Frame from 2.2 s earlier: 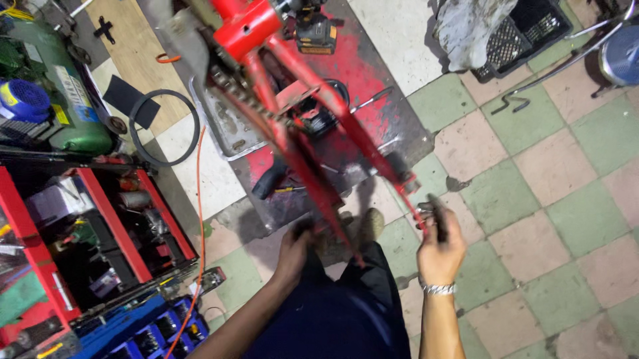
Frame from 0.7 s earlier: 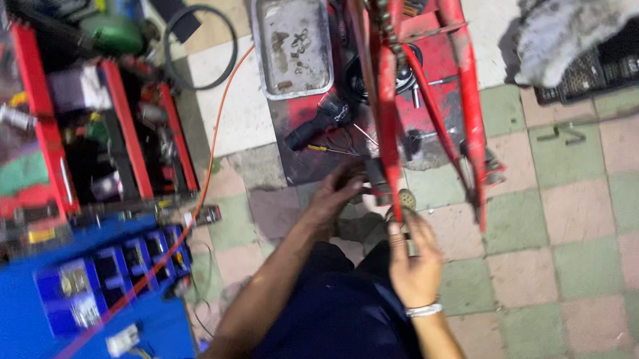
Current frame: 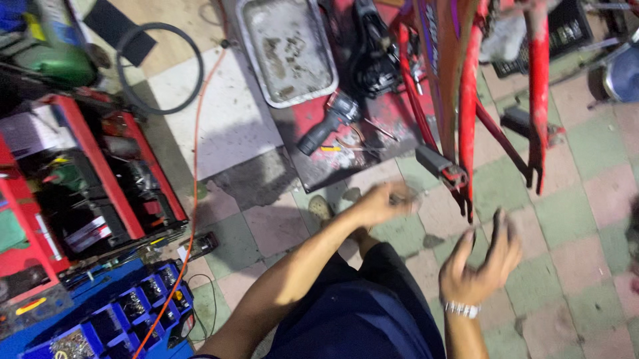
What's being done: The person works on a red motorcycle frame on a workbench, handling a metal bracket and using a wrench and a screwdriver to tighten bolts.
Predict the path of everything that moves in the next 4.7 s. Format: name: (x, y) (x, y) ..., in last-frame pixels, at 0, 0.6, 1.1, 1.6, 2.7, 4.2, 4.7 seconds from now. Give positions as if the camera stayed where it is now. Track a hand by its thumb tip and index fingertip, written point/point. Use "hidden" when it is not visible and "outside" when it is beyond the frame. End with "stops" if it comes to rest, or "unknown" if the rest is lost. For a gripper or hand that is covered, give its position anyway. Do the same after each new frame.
ratchet wrench with long socket: hidden hidden hidden hidden hidden (368, 211) (354, 187)
steel combination wrench: hidden hidden hidden hidden hidden (348, 238) (370, 242)
left hand: (412, 213)/(413, 199) (318, 156)/(316, 148) (291, 93)/(295, 89) (317, 109)/(320, 106) (379, 130)/(377, 123) (357, 211)/(366, 206) (357, 192)/(360, 186)
right hand: (468, 232)/(491, 221) (314, 168)/(316, 162) (288, 132)/(292, 131) (304, 126)/(306, 129) (403, 141)/(420, 140) (335, 234)/(337, 236) (385, 241)/(386, 238)

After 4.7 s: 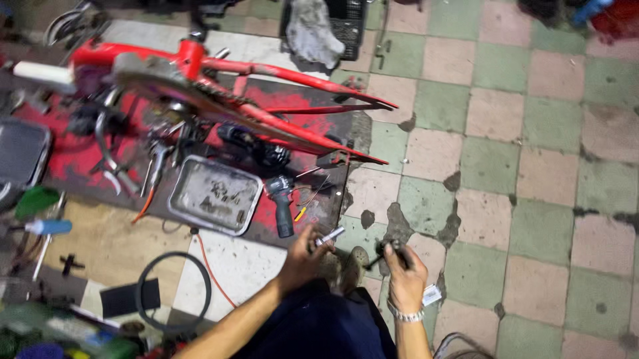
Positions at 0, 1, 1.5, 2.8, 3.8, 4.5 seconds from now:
ratchet wrench with long socket: (323, 239) (294, 167) (298, 164) (301, 161) (299, 165) (329, 171)
steel combination wrench: (379, 258) (330, 195) (341, 180) (340, 180) (335, 181) (345, 186)
left hand: (329, 240)/(326, 234) (300, 172)/(297, 157) (313, 165)/(301, 156) (302, 173)/(295, 151) (296, 175)/(291, 157) (332, 173)/(334, 187)
right hand: (386, 245)/(386, 241) (333, 185)/(340, 170) (336, 184)/(338, 172) (339, 186)/(336, 179) (333, 183)/(330, 177) (332, 186)/(333, 174)

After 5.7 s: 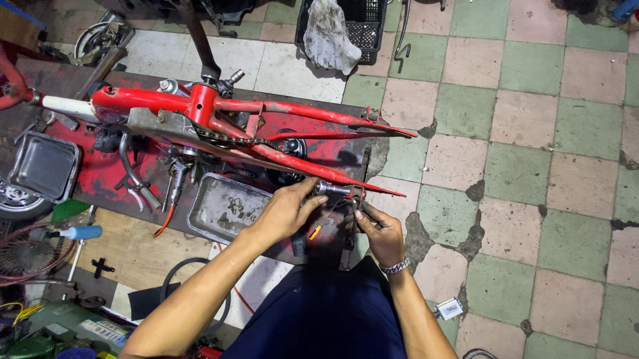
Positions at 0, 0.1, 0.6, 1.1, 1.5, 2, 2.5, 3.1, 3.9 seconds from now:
ratchet wrench with long socket: (326, 187) (326, 188) (328, 195) (330, 202) (332, 188) (324, 196) (329, 199) (326, 199) (330, 191)
left hand: (325, 199)/(318, 176) (325, 199)/(316, 178) (335, 185)/(327, 203) (338, 186)/(326, 203) (332, 198)/(322, 183) (332, 194)/(323, 194) (334, 188)/(327, 204) (332, 192)/(322, 194) (330, 202)/(318, 188)

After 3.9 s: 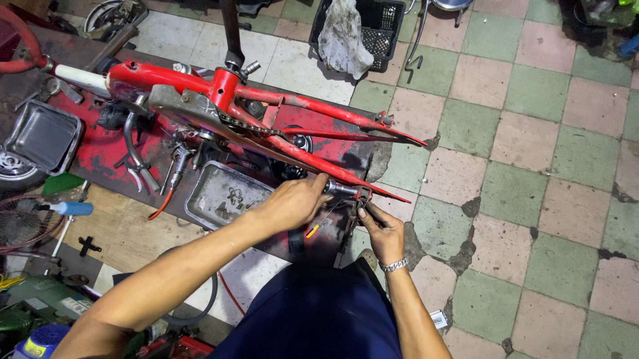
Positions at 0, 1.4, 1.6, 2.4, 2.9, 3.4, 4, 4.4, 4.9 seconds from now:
ratchet wrench with long socket: (330, 187) (324, 222) (328, 222) (347, 223) stops
steel combination wrench: (362, 208) (375, 234) (393, 214) (399, 210) (404, 205) (401, 210) (406, 206) (404, 205) (410, 201)
left hand: (330, 199)/(320, 183) (327, 208)/(323, 199) (345, 192)/(344, 184) (360, 186)/(357, 185) (358, 189)/(361, 179) (363, 181)/(349, 176) (361, 189)/(362, 178) (364, 186)/(361, 178) (375, 172)/(372, 169)
right hand: (359, 213)/(363, 203) (365, 229)/(368, 226) (379, 199)/(373, 206) (376, 193)/(372, 190) (380, 190)/(371, 192) (377, 194)/(374, 191) (382, 189)/(376, 190) (382, 189)/(376, 191) (388, 181)/(381, 182)

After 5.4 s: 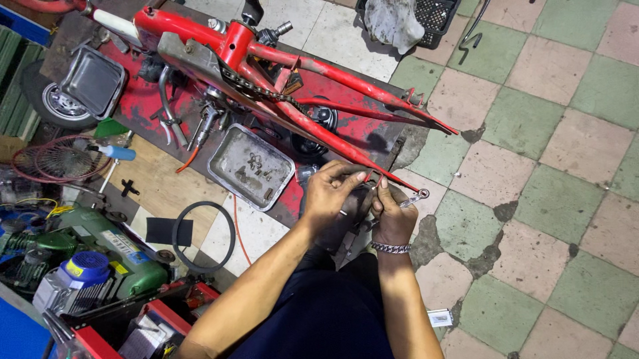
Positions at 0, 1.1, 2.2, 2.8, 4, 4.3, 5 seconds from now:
ratchet wrench with long socket: (341, 212) hidden hidden (329, 209) (336, 173) (337, 174) (331, 176)
steel combination wrench: (406, 203) (404, 204) (399, 209) (393, 202) (397, 213) (395, 220) (365, 203)
left hand: (363, 176)/(364, 169) (368, 172)/(360, 171) (371, 169)/(368, 167) (324, 210)/(321, 203) (329, 188)/(328, 163) (326, 184)/(329, 163) (324, 188)/(322, 162)
right hand: (384, 180)/(377, 186) (382, 183)/(379, 181) (385, 182)/(385, 182) (374, 183)/(370, 182) (378, 192)/(373, 188) (379, 206)/(375, 205) (356, 206)/(359, 191)

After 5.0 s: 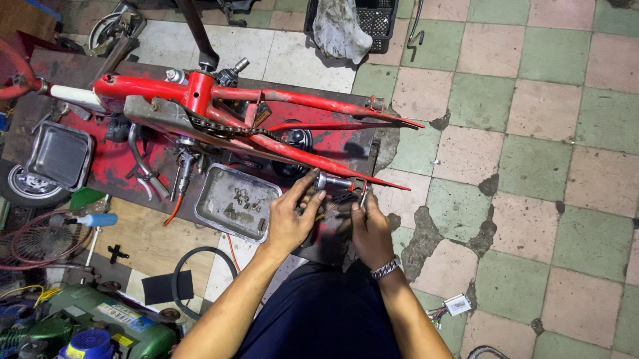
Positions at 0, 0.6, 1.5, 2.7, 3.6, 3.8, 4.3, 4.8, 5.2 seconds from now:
left hand: (322, 195)/(315, 170) (316, 197)/(311, 175) (316, 199)/(307, 176) (319, 193)/(321, 198) (322, 196)/(314, 190) (324, 180)/(318, 203) (328, 199)/(323, 206) (326, 195)/(316, 200) (313, 193)/(307, 182)
right hand: (355, 206)/(354, 192) (364, 210)/(367, 196) (353, 211)/(359, 190) (354, 213)/(359, 191) (358, 212)/(365, 191) stops

